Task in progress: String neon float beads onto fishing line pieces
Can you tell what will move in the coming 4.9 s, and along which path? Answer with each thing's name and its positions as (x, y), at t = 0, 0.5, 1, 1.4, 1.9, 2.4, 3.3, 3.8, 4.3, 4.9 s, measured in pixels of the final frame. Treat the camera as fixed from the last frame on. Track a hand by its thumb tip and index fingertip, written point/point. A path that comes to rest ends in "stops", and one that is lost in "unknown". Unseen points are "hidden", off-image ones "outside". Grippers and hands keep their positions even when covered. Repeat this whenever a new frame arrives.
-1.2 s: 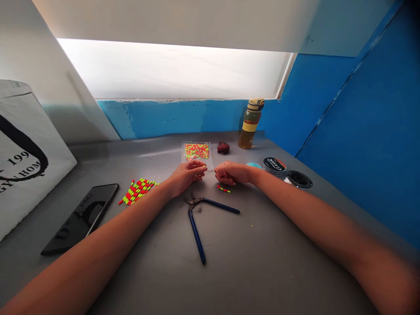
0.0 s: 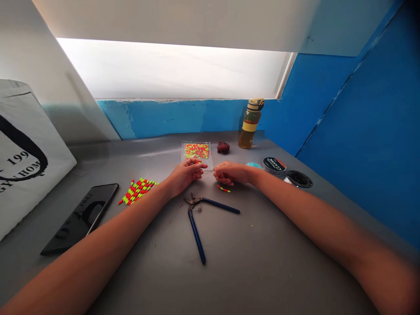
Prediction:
fishing line with neon beads: (224, 189) (224, 188) (228, 189) (218, 183) (218, 184) (220, 185) (224, 186) (224, 185) (223, 186) (225, 192)
short line piece with neon beads: (200, 170) (200, 169) (198, 172) (201, 172) (207, 178) (208, 179) (197, 172) (200, 178) (206, 178) (204, 177)
left hand: (203, 166)/(200, 164) (201, 168)/(198, 164) (200, 169)/(198, 166) (205, 172)/(207, 169) (214, 182)/(215, 178) (214, 181)/(215, 181) (200, 159)/(204, 166) (208, 168)/(210, 172) (215, 181)/(214, 180) (213, 178)/(212, 177)
right hand: (215, 176)/(222, 177) (212, 169)/(210, 168) (219, 190)/(226, 187) (218, 185)/(220, 185) (217, 185)/(221, 184) (219, 185)/(222, 184) (218, 184)/(224, 181) (217, 184)/(224, 181) (217, 183)/(223, 182) (214, 178)/(216, 183)

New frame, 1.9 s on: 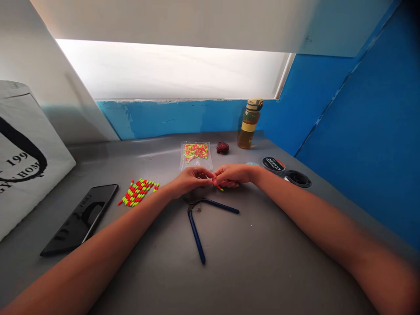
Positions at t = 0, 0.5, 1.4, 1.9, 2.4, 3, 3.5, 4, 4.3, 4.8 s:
fishing line with neon beads: (218, 185) (219, 186) (224, 186) (224, 186) (223, 187) (224, 192) (231, 189) (231, 190) stops
short line piece with neon beads: (207, 179) (207, 180) (196, 173) (200, 178) (205, 179) (204, 177) (198, 175) (201, 178) (203, 178) (198, 178)
left hand: (213, 182)/(215, 178) (214, 182)/(215, 181) (199, 159)/(203, 167) (207, 168)/(209, 173) (214, 181)/(214, 180) (212, 178)/(212, 177) (200, 159)/(196, 174) (211, 175)/(212, 173) (213, 178)/(213, 179) (206, 169)/(206, 170)

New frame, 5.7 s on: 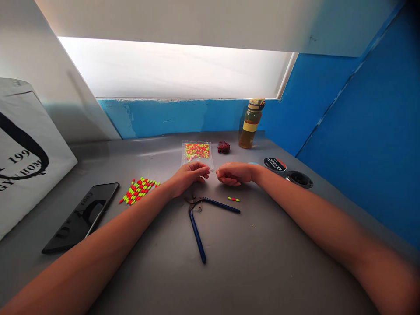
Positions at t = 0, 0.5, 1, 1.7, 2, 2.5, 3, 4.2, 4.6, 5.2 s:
fishing line with neon beads: (234, 199) (234, 199) (234, 199) (234, 199) (234, 198) (229, 195) (222, 191) (219, 183) (224, 186) (227, 184)
left hand: (209, 169)/(209, 171) (209, 173)/(208, 169) (210, 174)/(211, 169) (208, 170)/(206, 169) (204, 167)/(201, 165) (201, 172)/(202, 164) (200, 172)/(203, 167) (216, 183)/(216, 182) (211, 173)/(209, 173) (214, 176)/(213, 175)
right hand: (220, 178)/(228, 179) (220, 179)/(228, 179) (221, 179)/(228, 180) (219, 178)/(225, 180) (213, 176)/(211, 176) (233, 200)/(236, 196) (226, 197)/(226, 194) (219, 184)/(222, 184) (223, 187)/(223, 187) (215, 178)/(218, 178)

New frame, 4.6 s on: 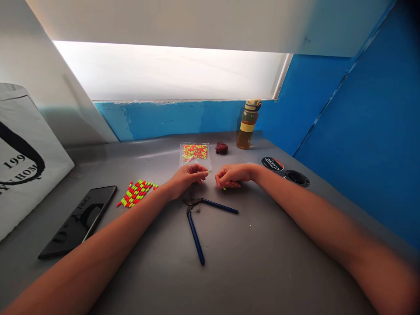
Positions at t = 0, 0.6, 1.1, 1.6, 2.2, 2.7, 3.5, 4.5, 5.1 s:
fishing line with neon beads: (222, 187) (225, 185) (226, 192) (228, 193) (234, 197) (238, 198) (231, 193) (217, 186) (213, 185)
short line piece with neon beads: (204, 175) (202, 176) (200, 173) (203, 175) (198, 171) (195, 166) (201, 173) (198, 178) (199, 179)
left hand: (209, 174)/(207, 174) (211, 177)/(211, 176) (207, 173)/(208, 171) (211, 176)/(213, 174) (206, 171)/(207, 168) (203, 167)/(204, 166) (211, 177)/(211, 174) (214, 183)/(213, 179) (214, 183)/(211, 182)
right hand: (221, 189)/(222, 189) (213, 179)/(216, 179) (214, 180)/(213, 181) (213, 179)/(214, 179) (215, 184)/(215, 185) (216, 186)/(218, 185) (210, 178)/(212, 178) (219, 190)/(220, 190) (215, 189)/(218, 188)

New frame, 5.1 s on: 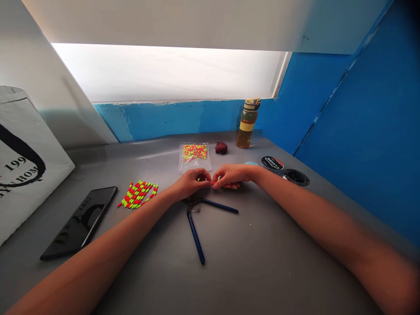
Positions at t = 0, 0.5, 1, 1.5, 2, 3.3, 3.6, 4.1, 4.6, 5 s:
fishing line with neon beads: (213, 185) (212, 184) (213, 184) (220, 186) (219, 189) (239, 202) (239, 203) (241, 203) (236, 200) (228, 197)
short line piece with neon beads: (199, 179) (199, 180) (198, 177) (194, 174) (189, 170) (196, 170) (198, 167) (196, 165) stops
left hand: (214, 183)/(211, 182) (215, 185)/(212, 178) (213, 182)/(213, 175) (211, 178)/(214, 175) (206, 170)/(205, 170) (206, 171)/(205, 170) (205, 170)/(204, 168) (204, 169)/(203, 166) (200, 169)/(200, 167) (199, 168)/(196, 166)
right hand: (215, 189)/(218, 188) (214, 189)/(219, 188) (216, 190)/(218, 190) (212, 183)/(215, 185) (212, 187)/(215, 187) (210, 181)/(214, 184) (210, 183)/(214, 187) (211, 184)/(214, 187) (223, 194)/(225, 190) (234, 200)/(233, 196)

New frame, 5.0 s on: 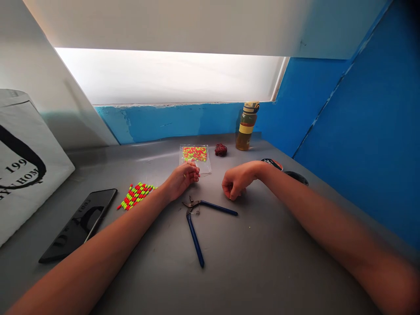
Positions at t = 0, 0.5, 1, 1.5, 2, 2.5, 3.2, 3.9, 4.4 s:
fishing line with neon beads: (228, 199) (219, 195) (219, 190) (218, 191) hidden hidden hidden hidden hidden
short line piece with neon beads: (194, 168) (196, 194) (192, 178) (191, 176) (196, 195) (198, 196) (195, 192) (195, 184) (195, 182)
left hand: (198, 170)/(195, 168) (209, 173)/(206, 177) (218, 189)/(216, 189) (217, 193)/(217, 193) (212, 180)/(211, 181) (214, 184)/(216, 183) (210, 176)/(209, 176) (208, 174)/(207, 174) (207, 173)/(205, 174)
right hand: (233, 202)/(232, 199) (224, 194)/(217, 192) (222, 194)/(219, 188) (222, 194)/(218, 188) (223, 196)/(216, 193) (216, 185)/(220, 192) (220, 188)/(228, 192) (211, 175)/(215, 180) (217, 171)/(219, 171)

